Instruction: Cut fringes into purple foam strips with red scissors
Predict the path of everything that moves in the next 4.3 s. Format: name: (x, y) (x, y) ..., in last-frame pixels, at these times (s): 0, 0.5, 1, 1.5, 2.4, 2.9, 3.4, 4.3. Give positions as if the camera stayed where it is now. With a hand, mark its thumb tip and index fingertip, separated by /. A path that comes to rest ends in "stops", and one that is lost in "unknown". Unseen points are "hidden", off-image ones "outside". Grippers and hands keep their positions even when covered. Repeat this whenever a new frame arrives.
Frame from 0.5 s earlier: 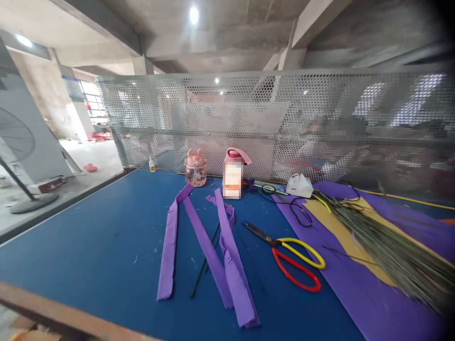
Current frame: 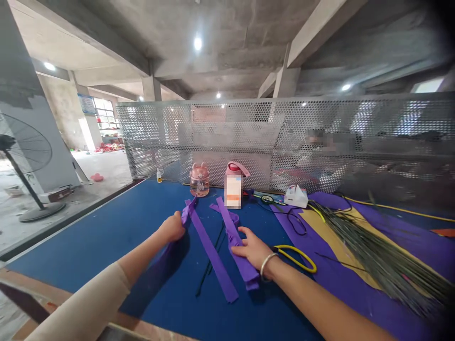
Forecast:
fringed purple foam strip: hidden hidden (193, 256) (190, 252) (309, 266) (305, 263) (283, 226) (283, 226)
bunch of purple foam strips: (217, 248) (218, 260) (206, 268) (207, 267) (213, 250) (180, 225) (126, 183) (180, 232)
left hand: (185, 229)/(183, 220) (209, 218)/(199, 208) (187, 210)/(188, 217) (173, 216)/(173, 221) (231, 225)/(219, 212) unknown
right hand: (230, 250)/(234, 231) (221, 256)/(216, 238) (220, 243)/(231, 259) (182, 221)/(183, 221) (287, 234)/(292, 220) (289, 238)/(290, 225) (273, 227)/(272, 225) (198, 198)/(198, 200)

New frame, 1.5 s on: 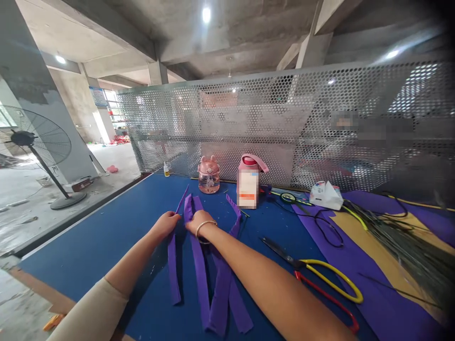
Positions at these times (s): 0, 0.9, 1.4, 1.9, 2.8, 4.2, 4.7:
pink water bottle with animal ears: (208, 175) (208, 175) (208, 175) (208, 175) (208, 175) (210, 176) (194, 171)
fringed purple foam strip: (198, 260) (350, 292) (345, 286) (320, 245) stops
bunch of purple foam strips: (217, 270) (225, 253) (188, 229) (123, 185) (188, 234) (200, 220) (187, 234)
left hand: (179, 217)/(179, 222) (245, 229)/(231, 214) unknown
right hand: (189, 225)/(190, 224) (316, 245)/(324, 228) (321, 251)/(320, 233) (305, 243)/(301, 237) (207, 197)/(207, 198) (199, 214)/(199, 207) (201, 210)/(208, 203)

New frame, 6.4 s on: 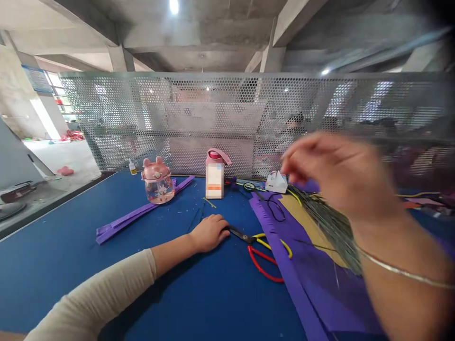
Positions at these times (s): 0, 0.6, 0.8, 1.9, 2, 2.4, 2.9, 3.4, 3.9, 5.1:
red and yellow scissors: (256, 245) (256, 245) (256, 245) (279, 221) (300, 217) (274, 242) (270, 253) (269, 251) hidden (256, 271)
fringed purple foam strip: (286, 265) (286, 257) (258, 263) (162, 185) (195, 210) (205, 243) (246, 276) (201, 223) (206, 233) (221, 243)
bunch of three green wire stems: (193, 225) (151, 241) (143, 243) stops
left hand: (231, 234)/(232, 231) (165, 232)/(170, 233) (196, 220)/(200, 227) (179, 178)/(182, 168) (206, 206)/(211, 200) (219, 232)/(224, 229) (252, 269)/(245, 262) (212, 211)/(206, 219) (216, 228)/(215, 234) (226, 250)/(226, 252)
right hand: (279, 186)/(278, 190) (284, 260)/(281, 241) (253, 246)/(254, 235) (269, 226)/(267, 215) (281, 215)/(282, 206) (271, 232)/(260, 230) (246, 245)/(252, 235) (257, 245)/(250, 241) unknown

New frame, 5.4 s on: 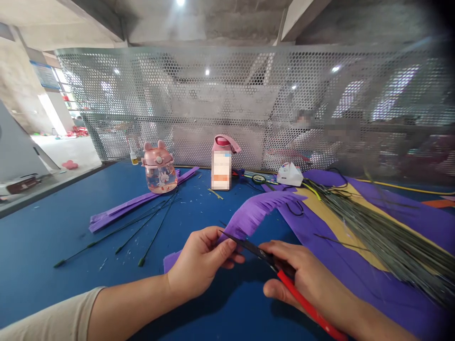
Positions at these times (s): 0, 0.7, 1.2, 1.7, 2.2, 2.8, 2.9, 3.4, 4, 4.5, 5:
left hand: (240, 239)/(237, 246) (237, 237)/(237, 247) (235, 234)/(233, 241) (239, 236)/(238, 243) (240, 237)/(238, 247) (237, 235)/(237, 244) (234, 231)/(234, 238) (238, 237)/(237, 244) (238, 237)/(239, 247) (237, 237)/(237, 244) (236, 234)/(235, 241)
right hand: (259, 285)/(260, 267) (259, 274)/(263, 272) (260, 278)/(260, 264) (260, 297)/(257, 260) (257, 291)/(263, 271) (258, 279)/(262, 270) (259, 284)/(261, 265) (260, 294)/(259, 260) (258, 282)/(263, 270) (258, 276)/(264, 270) (261, 295)/(258, 258)

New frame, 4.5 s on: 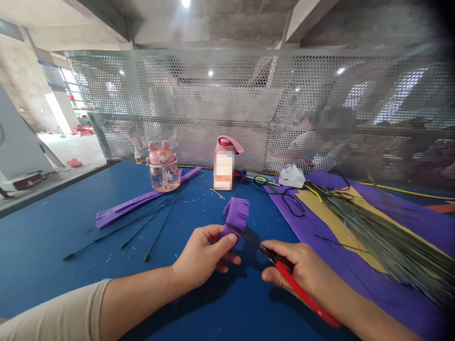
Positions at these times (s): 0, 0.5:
right hand: (259, 272)/(265, 267) (262, 291)/(259, 256)

